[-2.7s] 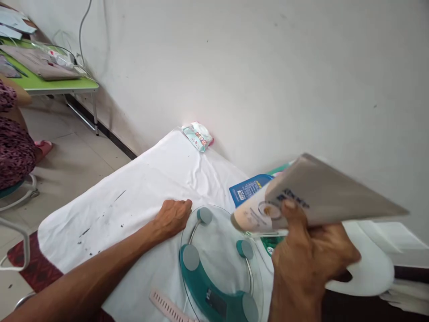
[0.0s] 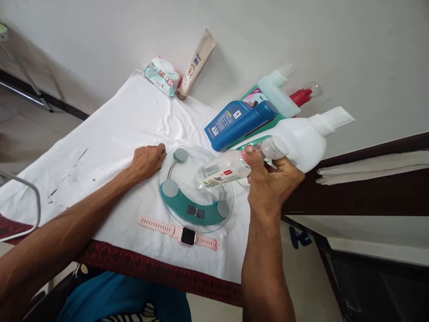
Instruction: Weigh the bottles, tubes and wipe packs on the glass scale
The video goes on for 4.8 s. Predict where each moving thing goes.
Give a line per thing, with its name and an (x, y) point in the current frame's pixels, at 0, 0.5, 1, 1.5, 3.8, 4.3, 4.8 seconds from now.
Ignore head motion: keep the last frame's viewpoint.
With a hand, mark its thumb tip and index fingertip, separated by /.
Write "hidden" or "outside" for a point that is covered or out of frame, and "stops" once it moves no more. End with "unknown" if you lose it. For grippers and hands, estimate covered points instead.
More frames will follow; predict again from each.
small clear bottle with green label: (236, 166) (185, 80) stops
white jug with green label: (298, 143) (298, 143) (298, 143) (298, 143) (298, 143) (280, 150) (288, 148)
right hand: (248, 146)/(247, 152) (279, 187)/(252, 183) (256, 190)/(236, 196) (252, 190)/(235, 196) unknown

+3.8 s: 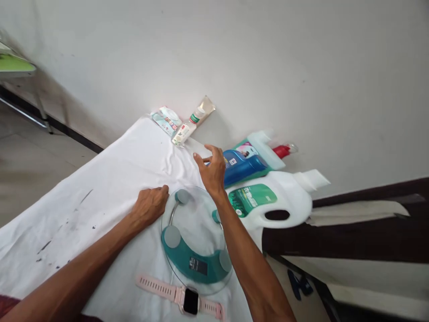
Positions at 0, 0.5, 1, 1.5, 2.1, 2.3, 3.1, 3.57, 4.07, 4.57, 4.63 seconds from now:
white jug with green label: (275, 199) (276, 201) (281, 200) (318, 215) (266, 204) (260, 207) (260, 207) (260, 207) (267, 201) (257, 211) (255, 206)
left hand: (167, 194)/(165, 199) (167, 194)/(164, 197) (168, 194)/(164, 196) (166, 195)/(163, 196) (165, 196)/(164, 197) (165, 196)/(164, 197) (166, 195)/(166, 196) (171, 193)/(165, 195) (177, 206)/(174, 198) (187, 212)/(186, 196) (188, 213)/(185, 196)

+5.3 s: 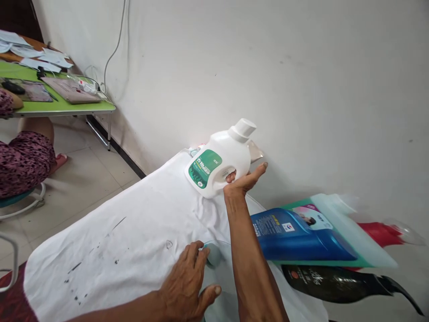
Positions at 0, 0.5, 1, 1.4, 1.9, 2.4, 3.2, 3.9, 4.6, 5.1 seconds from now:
blue bottle: (295, 236) (295, 236) (294, 240) (319, 261) outside outside outside outside (389, 305) (203, 170)
left hand: (216, 293)/(213, 253) (214, 279)/(215, 252) (223, 289)/(214, 253) (221, 288)/(215, 254) (214, 277)/(214, 255) (219, 286)/(214, 258) (222, 293)/(215, 260) (219, 288)/(215, 260) (210, 284)/(216, 258) (205, 283)/(214, 259)
right hand: (267, 163)/(244, 173) (267, 189)/(274, 189) (296, 238)/(314, 250) (315, 252)/(336, 255) outside outside outside outside (403, 298)/outside (208, 158)/(224, 162)

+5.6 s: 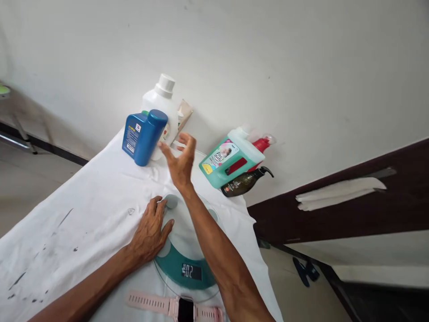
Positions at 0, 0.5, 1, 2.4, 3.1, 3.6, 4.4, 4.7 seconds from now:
green detergent jug: (230, 158) (234, 159) (231, 157) (257, 204) (251, 205) (251, 205) (245, 204) (247, 205)
right hand: (163, 141)/(180, 134) (241, 161)/(253, 163) (235, 150)/(236, 161) (255, 248)/(262, 247) (255, 246)/(250, 271) (253, 247)/(247, 272) (251, 227)/(251, 243) (256, 210)/(259, 236)

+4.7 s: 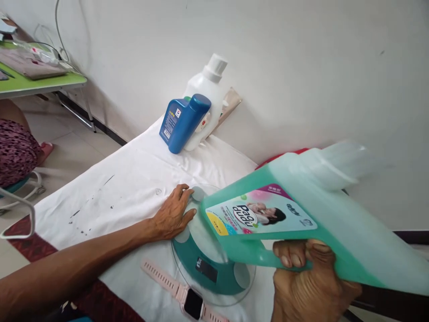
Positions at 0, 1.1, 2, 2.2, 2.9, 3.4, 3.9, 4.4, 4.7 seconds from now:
green detergent jug: (298, 219) (232, 134) stops
dark olive pump bottle: (319, 186) (319, 186) (325, 208) (321, 222) (267, 223) (263, 218) (263, 218) (263, 218) (256, 220)
right hand: (316, 225)/(312, 260) (248, 141)/(258, 146) (303, 191)/(322, 198) (290, 205)/(300, 206) (271, 238)/(259, 224) (287, 259)/(260, 275) (288, 260)/(261, 275) (285, 263)/(261, 263) (243, 235)/(267, 221)

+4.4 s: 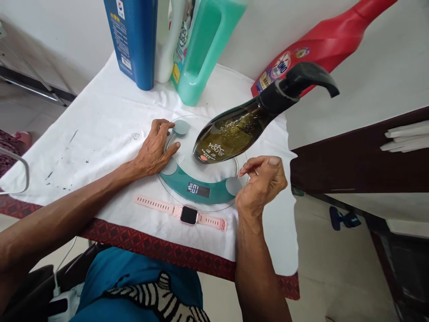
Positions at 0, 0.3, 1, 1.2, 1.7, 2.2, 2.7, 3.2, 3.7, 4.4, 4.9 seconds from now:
dark olive pump bottle: (248, 123) (241, 129) (141, 59) (133, 61) (131, 58) stops
red detergent bottle: (318, 46) (318, 46) (318, 46) (318, 46) (318, 46) (313, 54) (338, 66) (332, 96) (288, 123) (295, 118) (295, 118)
right hand: (272, 158)/(249, 170) (222, 142)/(253, 123) (104, 42)/(132, 37) (97, 49)/(124, 43) (170, 46)/(196, 33) (305, 58)/(316, 66) (330, 73)/(339, 91) (327, 118)/(335, 165) (290, 154)/(272, 173) (317, 169)/(275, 194) (309, 164)/(278, 187)

